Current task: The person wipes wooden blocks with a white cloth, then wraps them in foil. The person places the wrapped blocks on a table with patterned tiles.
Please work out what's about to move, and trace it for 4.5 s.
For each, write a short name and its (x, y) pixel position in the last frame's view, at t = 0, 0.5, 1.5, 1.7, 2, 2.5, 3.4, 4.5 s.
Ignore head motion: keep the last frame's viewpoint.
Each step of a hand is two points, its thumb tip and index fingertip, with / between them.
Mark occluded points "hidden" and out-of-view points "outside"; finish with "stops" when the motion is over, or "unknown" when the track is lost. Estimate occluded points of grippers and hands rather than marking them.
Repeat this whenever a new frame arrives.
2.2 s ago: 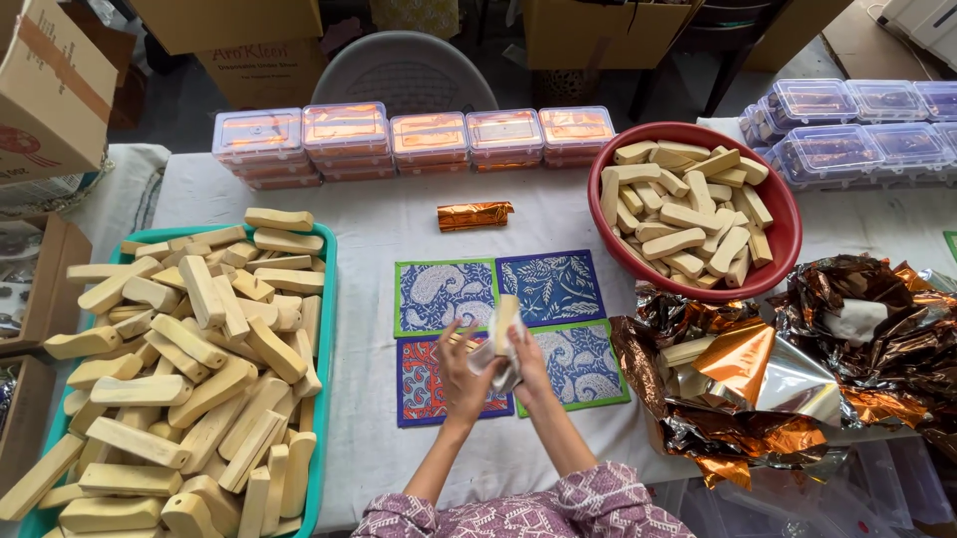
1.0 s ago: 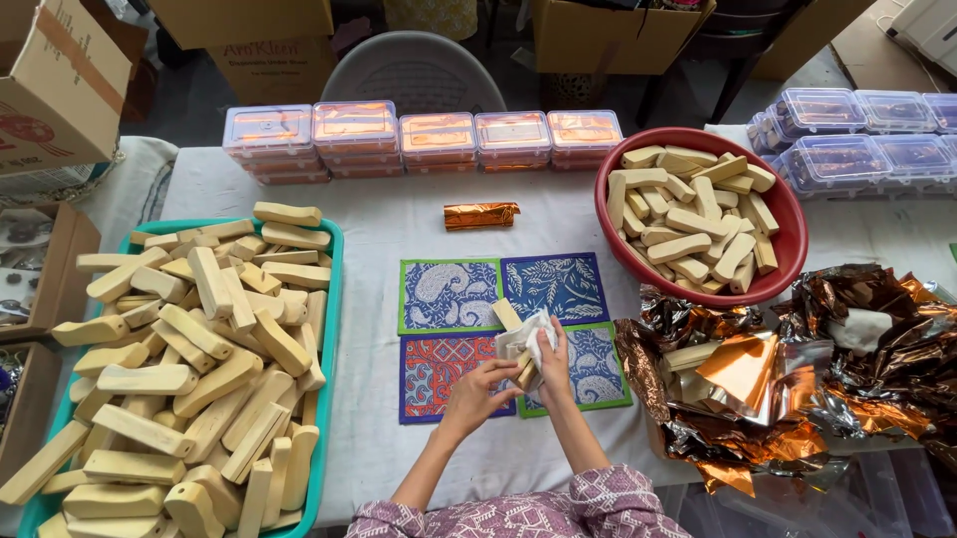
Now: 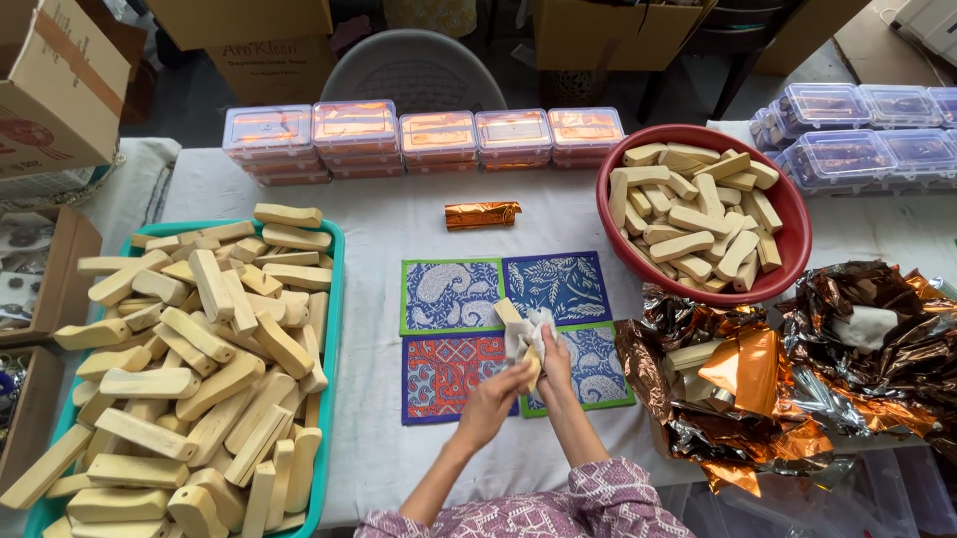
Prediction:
white cloth: (525, 335) (506, 364) (503, 369) (507, 368) (501, 377) (655, 225) (644, 245) (644, 245)
pale wooden block: (531, 366) (486, 346) (489, 334) (491, 342) (475, 367) (439, 389) (424, 354) (493, 343)
pale wooden block: (508, 314) (508, 314) (508, 314) (508, 314) (508, 314) (508, 314) (526, 323) (505, 341)
left hand: (519, 387)/(527, 364) (502, 370)/(483, 317) (501, 373)/(464, 325) (490, 358)/(475, 334) (471, 360)/(475, 354) (428, 377)/(443, 368) (421, 352)/(425, 345) (506, 361)/(489, 326)
right hand: (547, 327)/(539, 323) (506, 348)/(504, 340) (504, 353)/(502, 338) (511, 355)/(509, 345) (504, 369)/(503, 346) (649, 247)/(681, 233) (525, 340)/(530, 316) (505, 339)/(506, 322)

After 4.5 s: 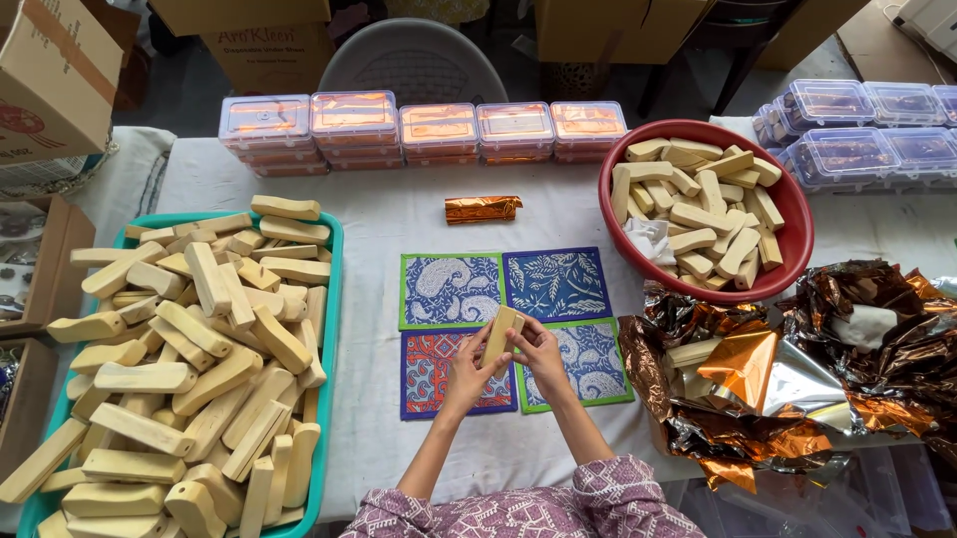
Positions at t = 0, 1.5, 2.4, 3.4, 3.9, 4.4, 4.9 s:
copper and silver foil sheet: (763, 371) (763, 371) (763, 371) (763, 371) (772, 362) (765, 358) (768, 348)
left hand: (510, 355)/(493, 320) (490, 348)/(489, 324) (498, 357)/(473, 316) (526, 415)/(514, 359) (526, 397)/(512, 362) (516, 391)/(507, 368) (510, 387)/(502, 369)
right hand: (509, 332)/(509, 315) (527, 347)/(523, 321) (540, 355)/(563, 312) (578, 365)/(598, 336) (738, 391)/(760, 370) (748, 373)/(792, 347) (778, 366)/(796, 343)

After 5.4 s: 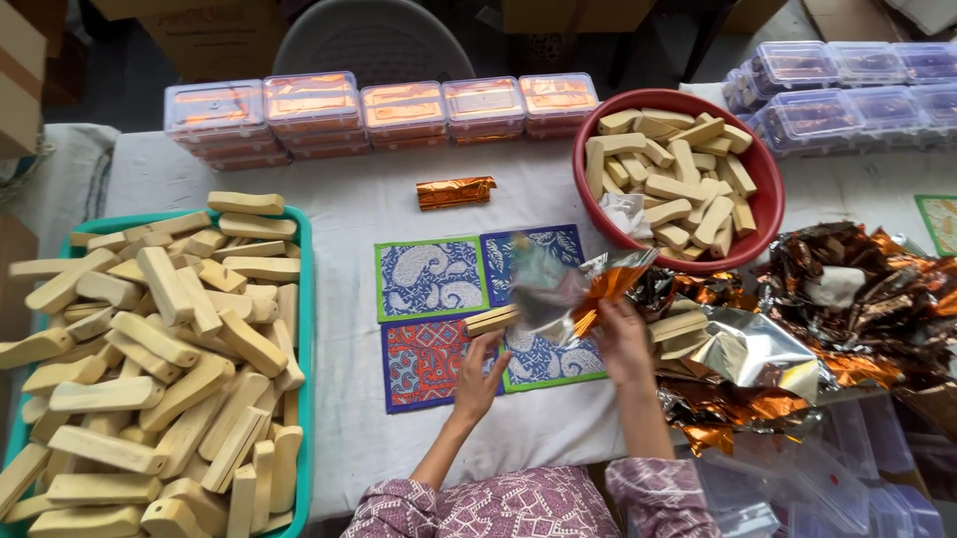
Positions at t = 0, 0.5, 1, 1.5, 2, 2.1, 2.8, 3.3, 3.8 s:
pale wooden block: (492, 324) (504, 319) (517, 315) (528, 310) (505, 314) (500, 322) (495, 340) stops
pale wooden block: (489, 315) (504, 312) (518, 308) (533, 304) (511, 307) (506, 314) (494, 333) stops
copper and silver foil sheet: (571, 288) (503, 308) (442, 327) (457, 305) (473, 299) stops
left hand: (508, 353)/(499, 334) (463, 316)/(458, 311) (414, 340)/(383, 325) (446, 348)/(445, 325) (486, 336)/(476, 310) (477, 338)/(451, 298) (485, 362)/(479, 328) (486, 362)/(472, 324) (493, 364)/(488, 358)
right hand: (606, 305)/(608, 296) (549, 309)/(538, 307) (509, 331)/(504, 295) (530, 327)/(545, 293) (517, 329)/(522, 305) (513, 334)/(516, 309) (513, 350)/(505, 315) stops

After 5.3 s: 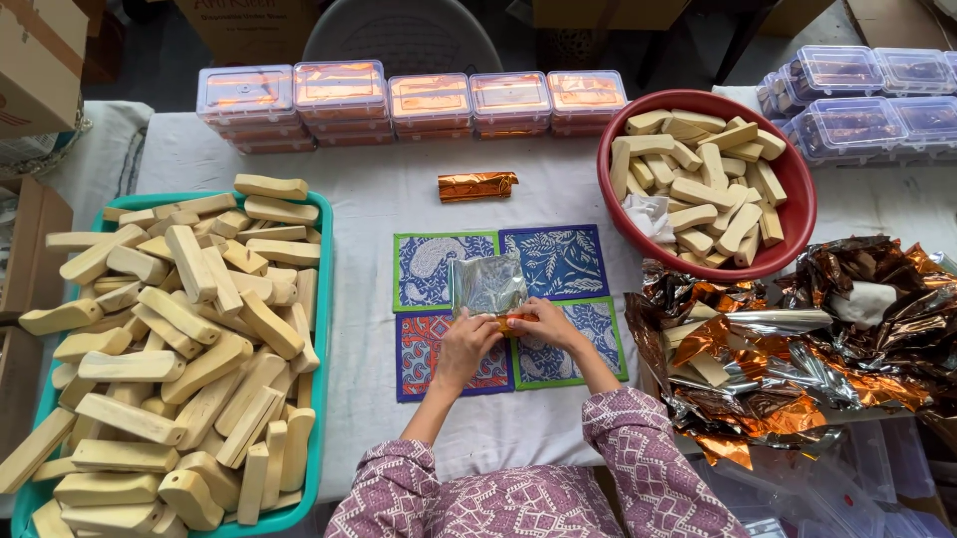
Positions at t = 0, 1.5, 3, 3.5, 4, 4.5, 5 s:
copper and silver foil sheet: (487, 293) (484, 294) (484, 304) (487, 316) stops
left hand: (497, 333)/(495, 319) (488, 334)/(481, 299) (480, 328)/(465, 313) (475, 325)/(458, 295) (481, 341)/(478, 310) stops
right hand: (508, 323)/(509, 316) (503, 332)/(503, 295) (505, 316)/(505, 302) (505, 313)/(509, 309) (501, 308)/(504, 287) (501, 300)/(508, 295) (503, 302)/(505, 296)

